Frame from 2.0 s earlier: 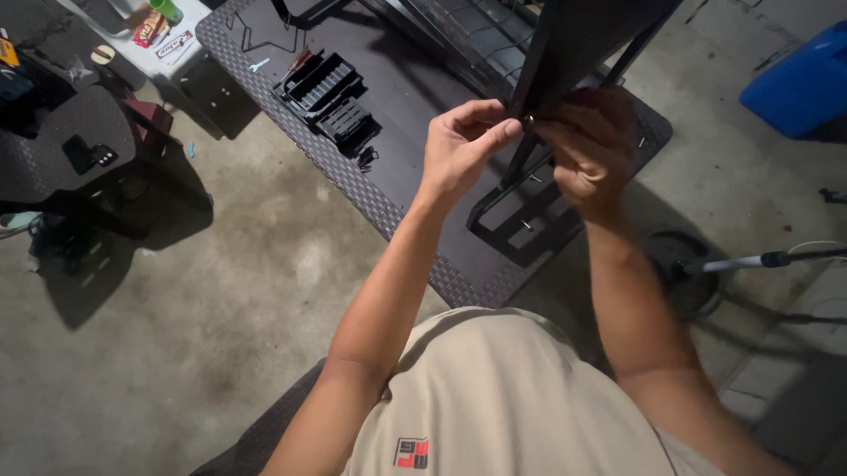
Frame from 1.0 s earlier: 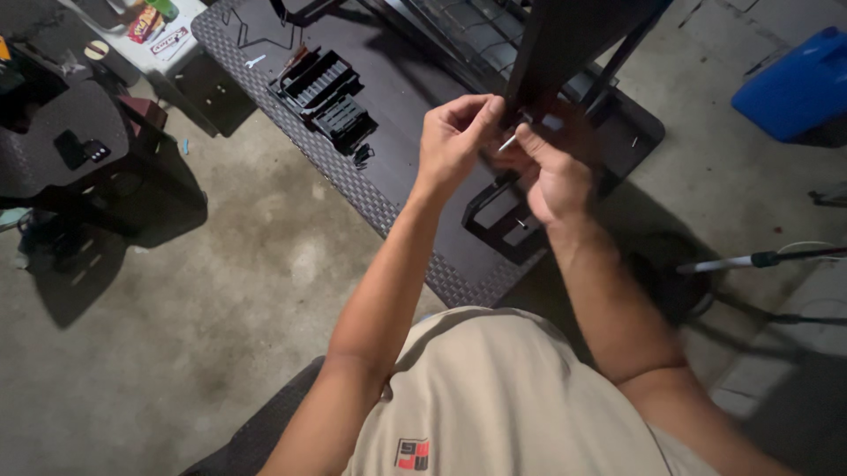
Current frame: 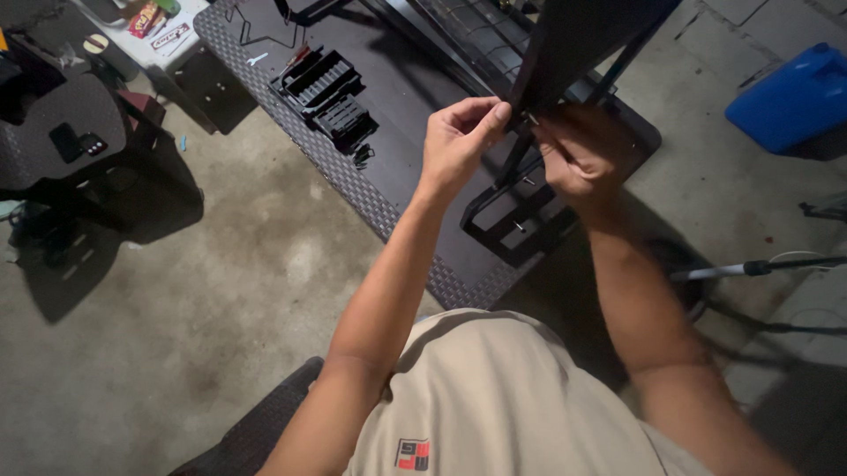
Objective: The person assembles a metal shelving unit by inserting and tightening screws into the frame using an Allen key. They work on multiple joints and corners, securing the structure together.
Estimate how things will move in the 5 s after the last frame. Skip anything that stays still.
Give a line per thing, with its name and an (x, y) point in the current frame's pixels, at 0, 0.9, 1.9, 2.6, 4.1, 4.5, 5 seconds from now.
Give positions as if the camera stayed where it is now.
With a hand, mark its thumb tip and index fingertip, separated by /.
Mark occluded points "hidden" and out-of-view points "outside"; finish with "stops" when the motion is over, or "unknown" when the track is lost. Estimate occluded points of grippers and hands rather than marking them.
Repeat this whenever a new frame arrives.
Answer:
small silver Allen key: (533, 119) (534, 115) (526, 117) (532, 120) (518, 139) (526, 122) (529, 115)
right hand: (542, 125)/(538, 113) (541, 124)/(536, 120) (532, 121)/(529, 111) (530, 126)/(532, 117) (541, 119)/(521, 124) (527, 129)/(531, 122) (537, 122)/(529, 116)

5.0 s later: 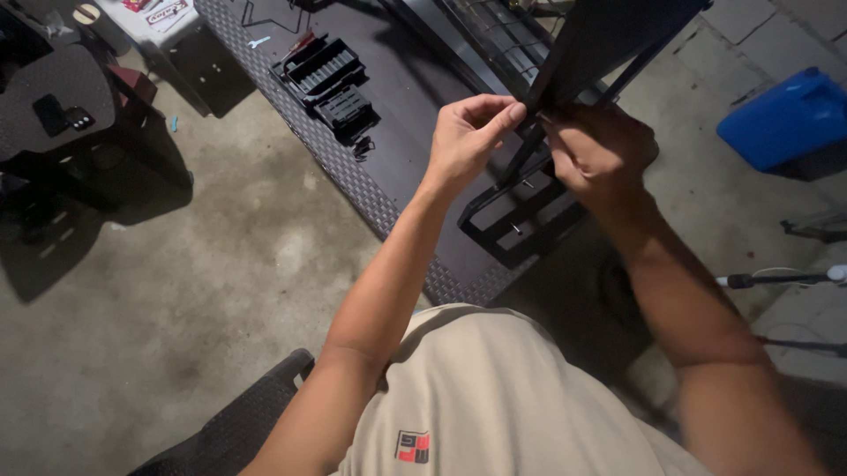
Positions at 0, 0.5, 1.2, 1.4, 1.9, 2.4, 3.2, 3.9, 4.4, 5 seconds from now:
small silver Allen key: (544, 116) (545, 117) (525, 146) (531, 149) (544, 116) (545, 116) (546, 116) (522, 145) (544, 116) (545, 115)
right hand: (551, 124)/(544, 117) (555, 125)/(559, 124) (542, 124)/(533, 122) (546, 128)/(543, 125) (545, 128)/(539, 126) (561, 132)/(555, 116) (548, 109)/(551, 100) (541, 124)/(535, 124) (544, 121)/(548, 106) (541, 119)/(545, 108)

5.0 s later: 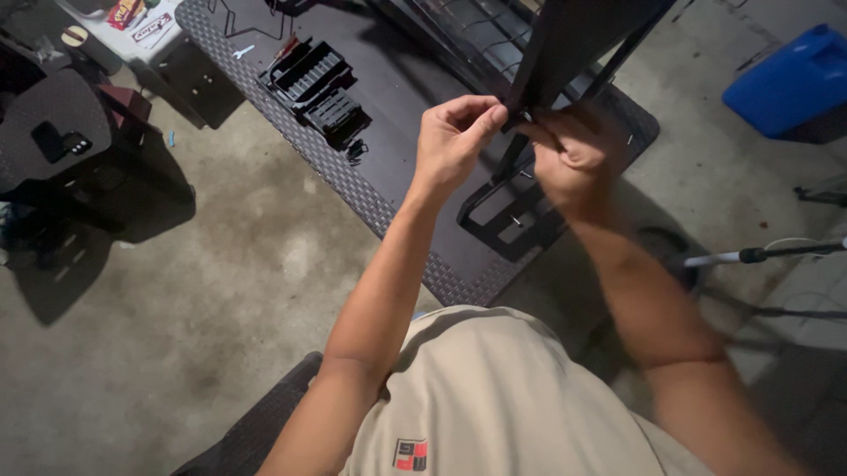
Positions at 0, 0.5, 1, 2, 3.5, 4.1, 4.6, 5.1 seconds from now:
small silver Allen key: (528, 116) (509, 146) (526, 123) (529, 119) (533, 118) (529, 119) stops
left hand: (502, 111)/(504, 107) (499, 109)/(501, 105) (501, 107)/(502, 102) (497, 91)/(507, 107) (507, 79)/(500, 112) stops
right hand: (525, 120)/(527, 109) (525, 118)/(518, 120) (526, 125)/(528, 116) (535, 120)/(541, 115) (536, 108)/(543, 77) (538, 118)/(536, 117) (533, 116)/(532, 117) (530, 120)/(519, 131)

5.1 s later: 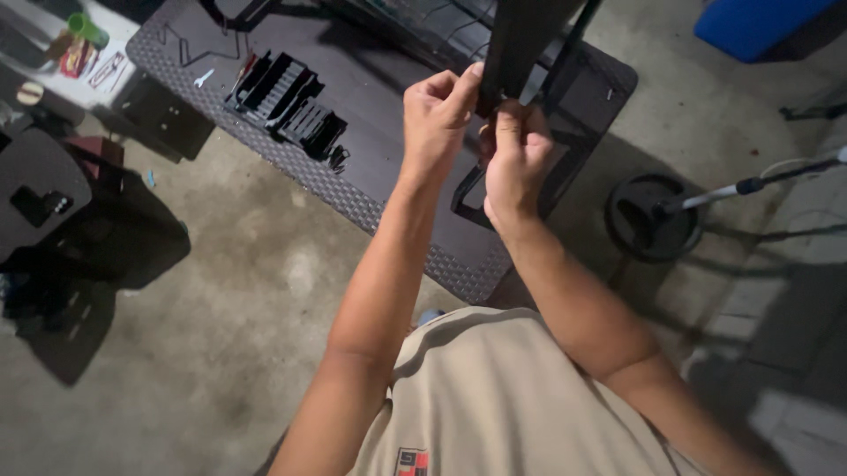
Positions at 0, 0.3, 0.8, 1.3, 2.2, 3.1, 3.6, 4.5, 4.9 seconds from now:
small silver Allen key: (503, 99) (507, 103) hidden hidden outside outside outside outside outside
left hand: (477, 70)/(470, 104) (470, 80)/(483, 96) (547, 147)/(543, 160) outside outside outside outside outside (588, 6)/(591, 4)
right hand: (507, 104)/(498, 117) (506, 108)/(512, 108) (642, 17)/(643, 20) outside outside outside outside outside outside

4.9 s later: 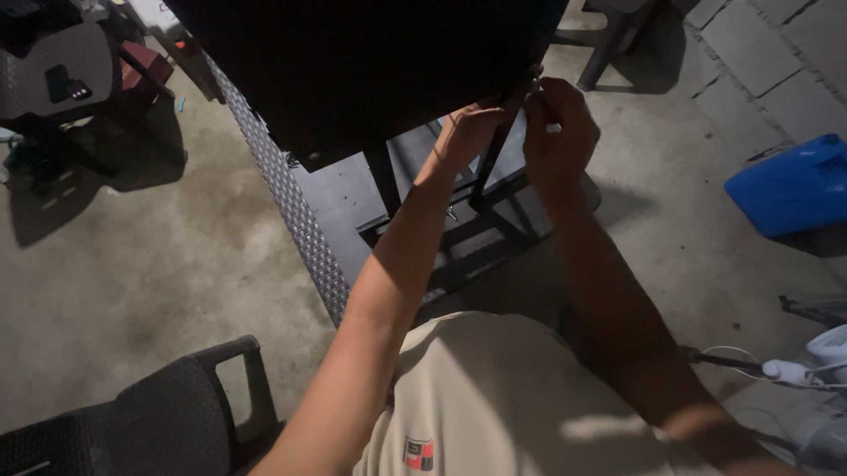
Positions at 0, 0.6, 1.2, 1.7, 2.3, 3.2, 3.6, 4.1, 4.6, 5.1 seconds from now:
small silver Allen key: (537, 87) (513, 101) (543, 77) (539, 83) (532, 83) (554, 44) (547, 75) (548, 77) (539, 71) (535, 74)
left hand: (514, 111)/(517, 111) (508, 111)/(509, 112) (518, 104)/(515, 90) (519, 100)/(523, 95) (479, 106)/(492, 94) (515, 95)/(514, 89) (520, 90)/(514, 91) (521, 96)/(515, 92) (524, 86)/(528, 79) (522, 92)/(524, 80)
right hand: (535, 98)/(547, 81) (512, 103)/(518, 81) (562, 54)/(572, 45) (538, 89)/(541, 80) (525, 85)/(529, 73) (545, 55)/(537, 73) (557, 86)/(554, 83) (555, 84)/(573, 64) (542, 74)/(539, 78) (542, 76)/(534, 78)

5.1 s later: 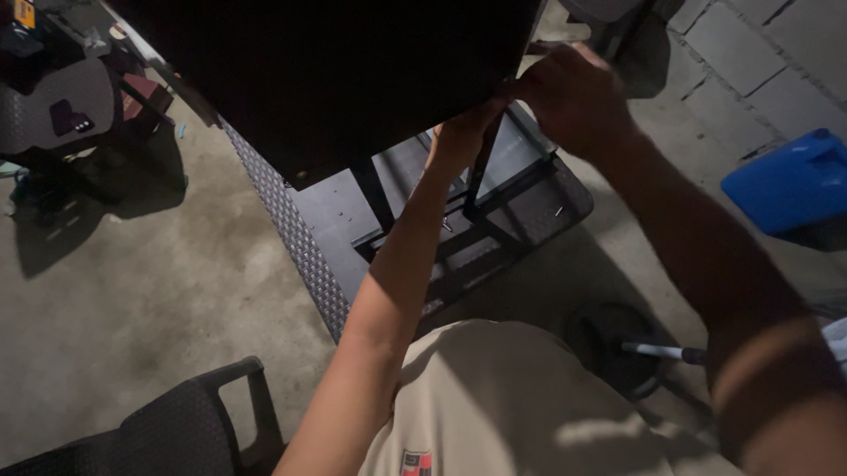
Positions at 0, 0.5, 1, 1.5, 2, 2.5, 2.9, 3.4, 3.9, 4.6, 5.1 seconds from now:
left hand: (504, 104)/(506, 93) (486, 113)/(492, 115) (491, 108)/(498, 105) (492, 111)/(498, 105) (493, 110)/(494, 111) (490, 117)/(492, 115) (489, 114)/(486, 125) (497, 115)/(498, 111) (497, 112)/(498, 110) (486, 119)/(495, 113) (479, 131)/(488, 128)
right hand: (520, 88)/(511, 90) (513, 85)/(509, 98) (518, 89)/(525, 95) (510, 85)/(524, 82) (515, 89)/(511, 90) (528, 89)/(527, 81) (512, 82)/(519, 88) (515, 86)/(527, 82) (513, 87)/(518, 85) (526, 90)/(512, 87) (527, 99)/(511, 109)

